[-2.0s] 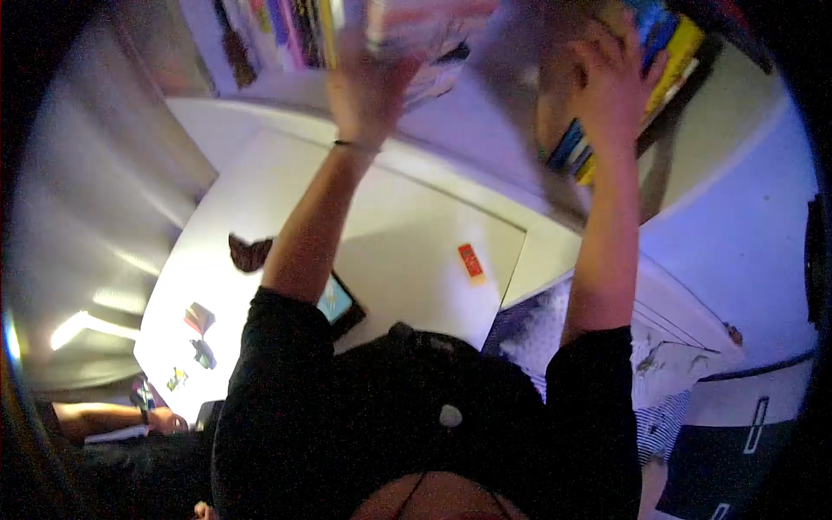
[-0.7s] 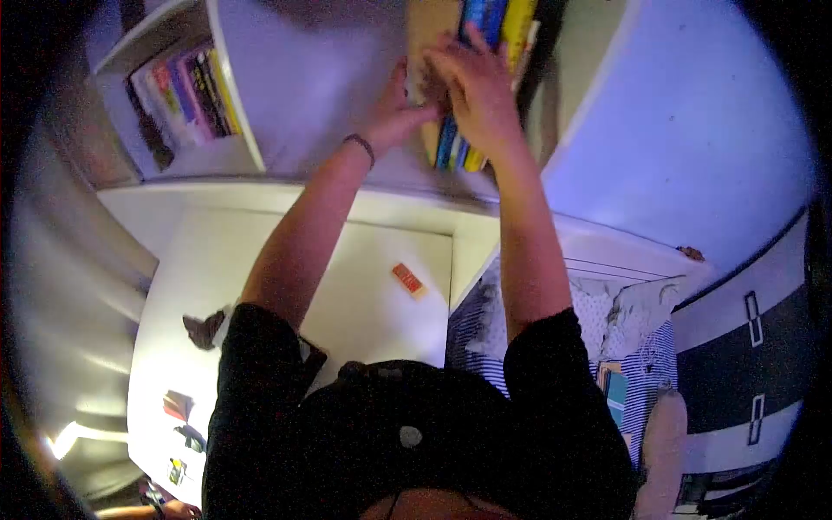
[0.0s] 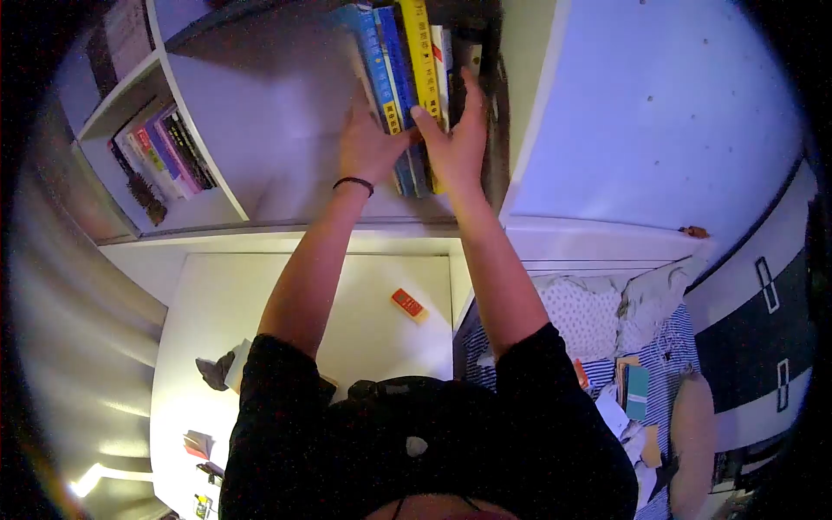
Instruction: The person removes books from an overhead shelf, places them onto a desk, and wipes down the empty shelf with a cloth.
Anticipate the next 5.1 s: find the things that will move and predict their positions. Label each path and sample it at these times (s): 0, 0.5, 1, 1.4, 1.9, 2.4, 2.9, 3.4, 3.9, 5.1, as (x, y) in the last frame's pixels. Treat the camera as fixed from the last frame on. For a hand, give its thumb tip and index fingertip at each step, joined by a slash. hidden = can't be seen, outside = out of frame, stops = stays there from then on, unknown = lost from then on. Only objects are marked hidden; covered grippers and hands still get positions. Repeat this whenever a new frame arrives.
bunch of large blue 2021 books: (387, 91) (382, 82) (356, 97) (272, 279) (251, 371) (254, 378) (256, 378) (225, 359) stops
bunch of books with thick yellow book: (432, 84) (432, 84) (428, 80) (403, 107) (382, 131) (416, 101) (413, 100) (349, 116) (201, 367) (298, 309)
left hand: (415, 131)/(367, 91) (407, 116)/(373, 92) (340, 159)/(297, 141) (177, 354)/(141, 335) (234, 394)/(235, 397) (237, 401)/(235, 401) (233, 394)/(228, 394) (202, 318)/(222, 258) (226, 369)/(247, 342) (270, 383)/(252, 365)
right hand: (419, 111)/(471, 75) (426, 103)/(446, 53) (432, 106)/(446, 50) (412, 114)/(429, 73) (407, 115)/(429, 70) (424, 115)/(479, 84) (427, 118)/(462, 94) (371, 189)/(439, 130) (263, 368)/(239, 317) (321, 347)/(311, 332)

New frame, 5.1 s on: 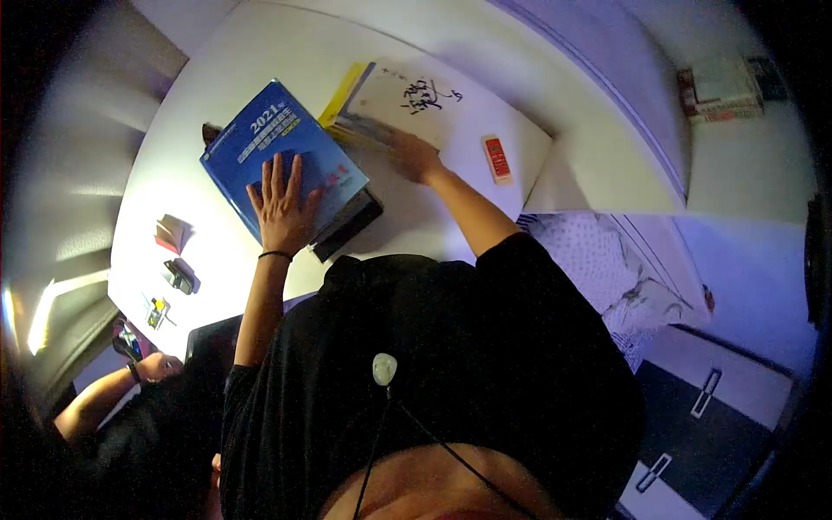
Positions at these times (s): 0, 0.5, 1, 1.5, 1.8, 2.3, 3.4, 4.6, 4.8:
small blue and white dictionary: hidden hidden hidden hidden (759, 91) (639, 259) (627, 282) (224, 313) (216, 325)
pair of green and red dictionaries: (719, 91) (719, 91) (719, 91) (719, 91) (719, 91) (719, 91) (710, 75) (221, 318) (227, 318)
left hand: (317, 191)/(301, 159) (547, 104)/(559, 41) unknown
right hand: (393, 161)/(388, 137) (501, 244)/(506, 250) (544, 274)/(539, 280) (563, 273)/(558, 284) (638, 296)/(626, 262) (646, 281)/(647, 256) (648, 282)/(633, 257) (215, 306)/(212, 282) (212, 293)/(211, 268)

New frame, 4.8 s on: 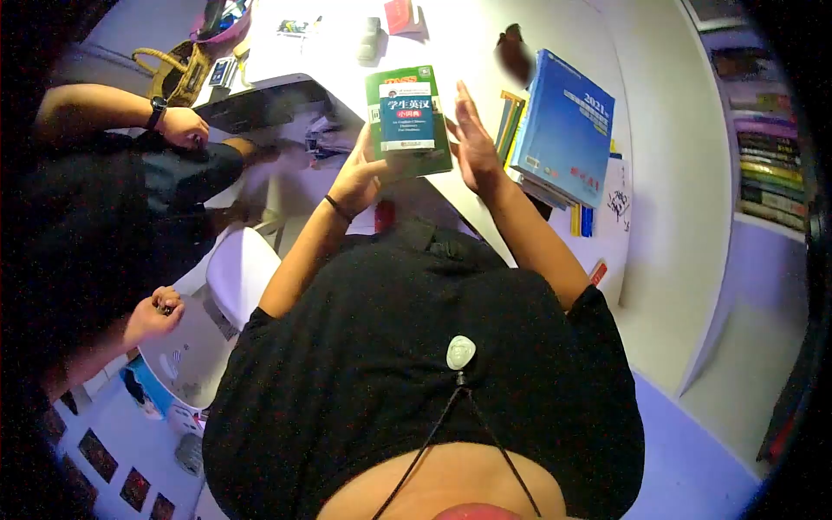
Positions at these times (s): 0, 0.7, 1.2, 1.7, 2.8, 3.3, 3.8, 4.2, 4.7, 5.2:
small blue and white dictionary: (406, 116) (331, 74) (333, 54) (333, 54) (333, 54) hidden hidden hidden hidden hidden
pair of green and red dictionaries: (408, 126) (337, 86) (338, 68) (338, 68) (338, 68) hidden hidden hidden hidden hidden
dark brown cloth: (514, 56) (514, 56) (514, 56) hidden (525, 40) outside (781, 322) (750, 290) (697, 426) (748, 280)
left hand: (399, 162)/(388, 116) (333, 97)/(320, 84) (325, 104)/(307, 94) (436, 181)/(431, 192) (514, 58)/(499, 55) outside unknown
right hand: (463, 104)/(464, 88) (513, 231)/(507, 238) (510, 268)/(508, 274) (544, 315)/(547, 315) (518, 362)/(529, 358) (559, 353)/(565, 351) (688, 477)/(688, 499) (696, 471)/(696, 485) stops

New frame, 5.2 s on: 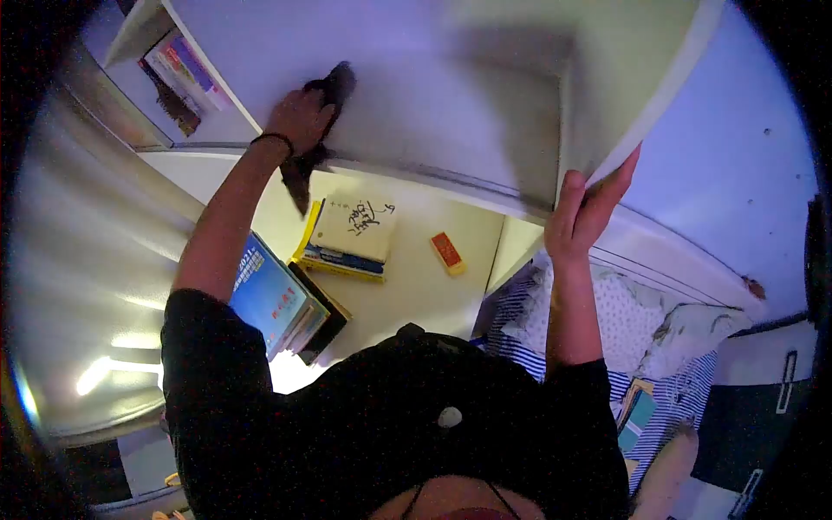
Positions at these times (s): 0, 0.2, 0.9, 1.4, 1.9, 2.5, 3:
dark brown cloth: (316, 127) (341, 84) (510, 81) (479, 171) (340, 139) (325, 121) (406, 109)
left hand: (328, 116)/(330, 103) (355, 73)/(358, 64) (528, 101)/(542, 91) (475, 194)/(487, 186) (359, 134)/(356, 117) (365, 121)/(371, 111) (408, 109)/(421, 82)

